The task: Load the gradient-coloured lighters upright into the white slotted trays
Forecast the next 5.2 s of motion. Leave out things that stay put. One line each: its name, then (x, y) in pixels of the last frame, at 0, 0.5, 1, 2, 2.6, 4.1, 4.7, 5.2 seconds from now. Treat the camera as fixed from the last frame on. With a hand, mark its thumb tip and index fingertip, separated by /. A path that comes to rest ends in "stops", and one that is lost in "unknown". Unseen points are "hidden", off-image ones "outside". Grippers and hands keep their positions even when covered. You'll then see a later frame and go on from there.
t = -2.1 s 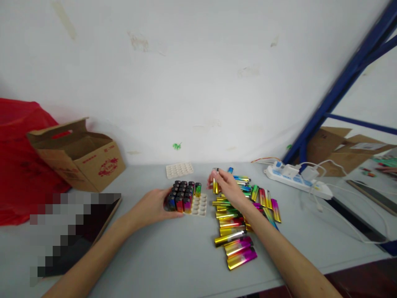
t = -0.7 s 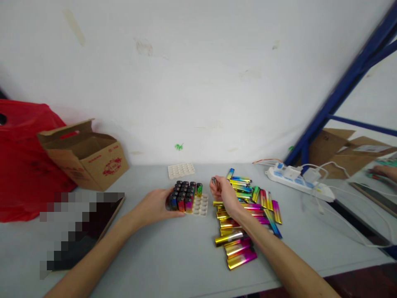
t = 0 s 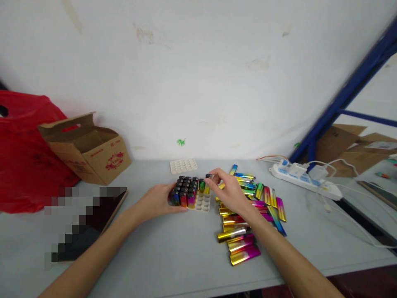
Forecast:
blue-gold gradient lighter: (233, 171) (233, 171) (228, 171) (218, 173) (216, 181) (201, 195) stops
right hand: (206, 179)/(208, 179) (203, 189)/(205, 188) (217, 172)/(217, 174) (214, 171)/(212, 167) (211, 171)/(216, 187) (200, 197)/(210, 198) (228, 176)/(225, 172) (222, 180)/(224, 180)

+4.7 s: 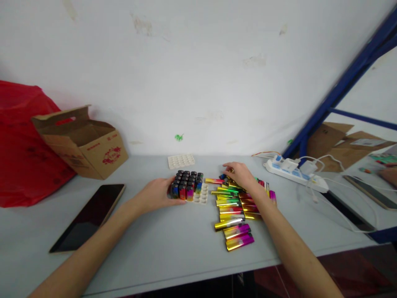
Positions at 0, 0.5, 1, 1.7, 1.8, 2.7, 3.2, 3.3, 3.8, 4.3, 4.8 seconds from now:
blue-gold gradient lighter: (224, 171) (223, 172) (223, 166) (216, 165) (212, 170) (215, 172) (216, 173) (215, 171) (212, 177) (208, 172) (199, 189)
right hand: (224, 171)/(221, 168) (218, 175)/(220, 175) (222, 163)/(224, 166) (211, 163)/(205, 169) (210, 163)/(203, 170) (212, 161)/(214, 180) (214, 162)/(212, 179) (215, 161)/(210, 178) (208, 166)/(213, 183) (208, 169)/(205, 174) (197, 187)/(202, 185)

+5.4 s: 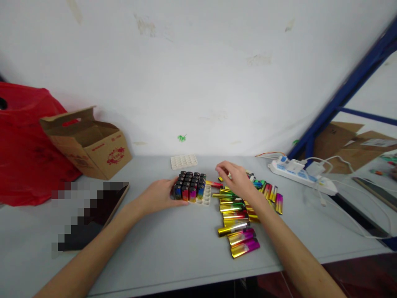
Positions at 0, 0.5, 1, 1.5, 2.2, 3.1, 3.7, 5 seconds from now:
silver-gold gradient lighter: (226, 175) (224, 176) (221, 163) (225, 165) (223, 173) (201, 194) stops
right hand: (217, 171)/(215, 173) (229, 177)/(224, 175) (220, 164)/(221, 162) (221, 159)/(216, 164) (219, 161)/(216, 177) (199, 195)/(203, 191) (199, 194)/(212, 196) (230, 157)/(228, 161)

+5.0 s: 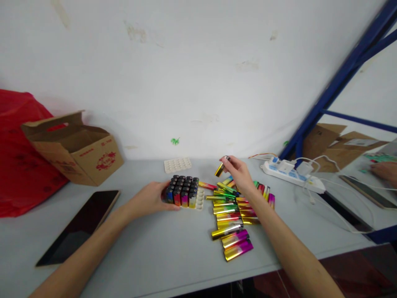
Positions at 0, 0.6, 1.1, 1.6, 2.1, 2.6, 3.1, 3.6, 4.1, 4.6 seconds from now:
gold lighter: (221, 167) (217, 175) (216, 174) (202, 184) (200, 186) (198, 181) stops
red-gold gradient lighter: (208, 185) (208, 185) (208, 185) (209, 186) (210, 186) (211, 187) (209, 175) (217, 178) (214, 177) (210, 175)
right hand: (222, 160)/(221, 163) (209, 166)/(212, 180) (212, 164)/(203, 176) (201, 180)/(201, 178) (201, 184)/(204, 183) (202, 192)/(201, 186) (208, 176)/(208, 179) (213, 164)/(214, 174) (205, 172)/(214, 185) (204, 173)/(206, 182)

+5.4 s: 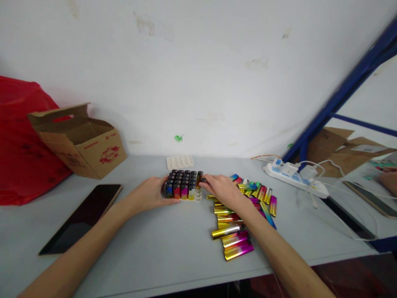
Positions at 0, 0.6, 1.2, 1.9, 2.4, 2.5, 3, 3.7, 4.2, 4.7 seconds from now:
blue-gold gradient lighter: (234, 177) (232, 178) (228, 163) (214, 178) (210, 178) (209, 180) (201, 186) stops
magenta-gold gradient lighter: (239, 250) (239, 250) (239, 250) (239, 250) (239, 250) (239, 250) (239, 250) (235, 251) (235, 235) (235, 223)
silver-gold gradient lighter: (228, 230) (228, 230) (228, 230) (228, 230) (228, 230) (228, 230) (228, 230) (228, 230) (225, 216) (229, 213)
right hand: (199, 184)/(203, 183) (236, 176)/(230, 174) (230, 163)/(230, 161) (210, 167)/(213, 184) (210, 169)/(204, 181) (208, 171)/(204, 180) (201, 184)/(201, 184) (225, 240)/(216, 214) (219, 225)/(214, 203) (236, 226)/(234, 223)

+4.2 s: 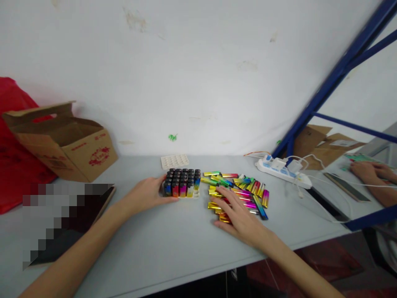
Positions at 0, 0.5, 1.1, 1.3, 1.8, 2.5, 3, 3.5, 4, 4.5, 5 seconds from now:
magenta-gold gradient lighter: (231, 228) (230, 217) (213, 166) (217, 166) (214, 177) (204, 183) (198, 189) stops
green-gold gradient lighter: hidden hidden hidden hidden hidden hidden hidden (220, 182) (218, 186) (211, 168) (208, 172)
right hand: (216, 220)/(211, 200) (232, 220)/(230, 217) (208, 155)/(214, 166) (212, 158)/(210, 163) (209, 166)/(214, 181) (200, 180)/(201, 179) (195, 191)/(197, 188) (210, 190)/(212, 188) (211, 190)/(213, 192) (213, 171)/(210, 161) (204, 171)/(206, 175)

